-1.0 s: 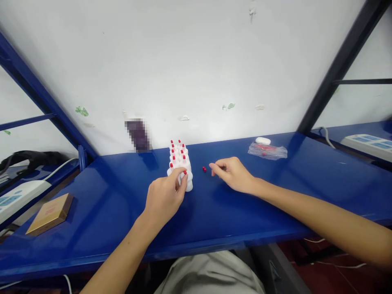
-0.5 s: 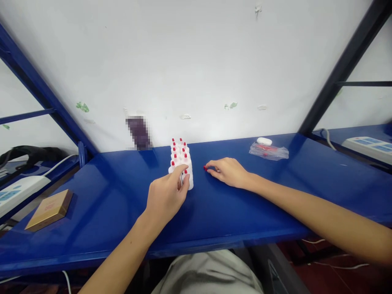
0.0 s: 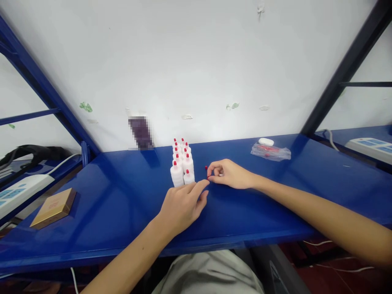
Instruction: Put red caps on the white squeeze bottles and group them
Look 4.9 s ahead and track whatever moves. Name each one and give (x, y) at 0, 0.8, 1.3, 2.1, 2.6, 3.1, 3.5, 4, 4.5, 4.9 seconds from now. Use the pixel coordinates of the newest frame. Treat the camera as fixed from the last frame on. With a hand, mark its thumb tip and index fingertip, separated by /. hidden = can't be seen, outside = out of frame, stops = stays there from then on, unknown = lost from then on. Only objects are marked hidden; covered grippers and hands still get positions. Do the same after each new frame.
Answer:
small red cap: (212, 174) (213, 196) (200, 182) (182, 162) hidden hidden hidden hidden hidden hidden
small red cap: (206, 167) (206, 167) (206, 167) (206, 167) (210, 169) (218, 178) (214, 183) (205, 185) (203, 189) (196, 158)
white nozzle lid: hidden (224, 199) (205, 185) (179, 165) hidden hidden hidden hidden hidden hidden
white nozzle lid: hidden hidden hidden hidden hidden (226, 191) (215, 200) (207, 199) (205, 202) (194, 168)
left hand: (204, 192)/(208, 185) (211, 197)/(212, 195) (214, 201)/(215, 201) (181, 165)/(184, 161) (185, 172)/(190, 165) (222, 197)/(224, 194) (208, 199)/(214, 200) (198, 199)/(206, 200) (196, 203)/(203, 204) (189, 194)/(185, 186)
right hand: (209, 180)/(210, 179) (217, 197)/(199, 184) (216, 201)/(203, 194) (210, 170)/(206, 168) (211, 169)/(211, 171) (217, 177)/(219, 179) (209, 179)/(212, 182) (205, 185)/(203, 189) (206, 210)/(200, 195) (196, 159)/(196, 163)

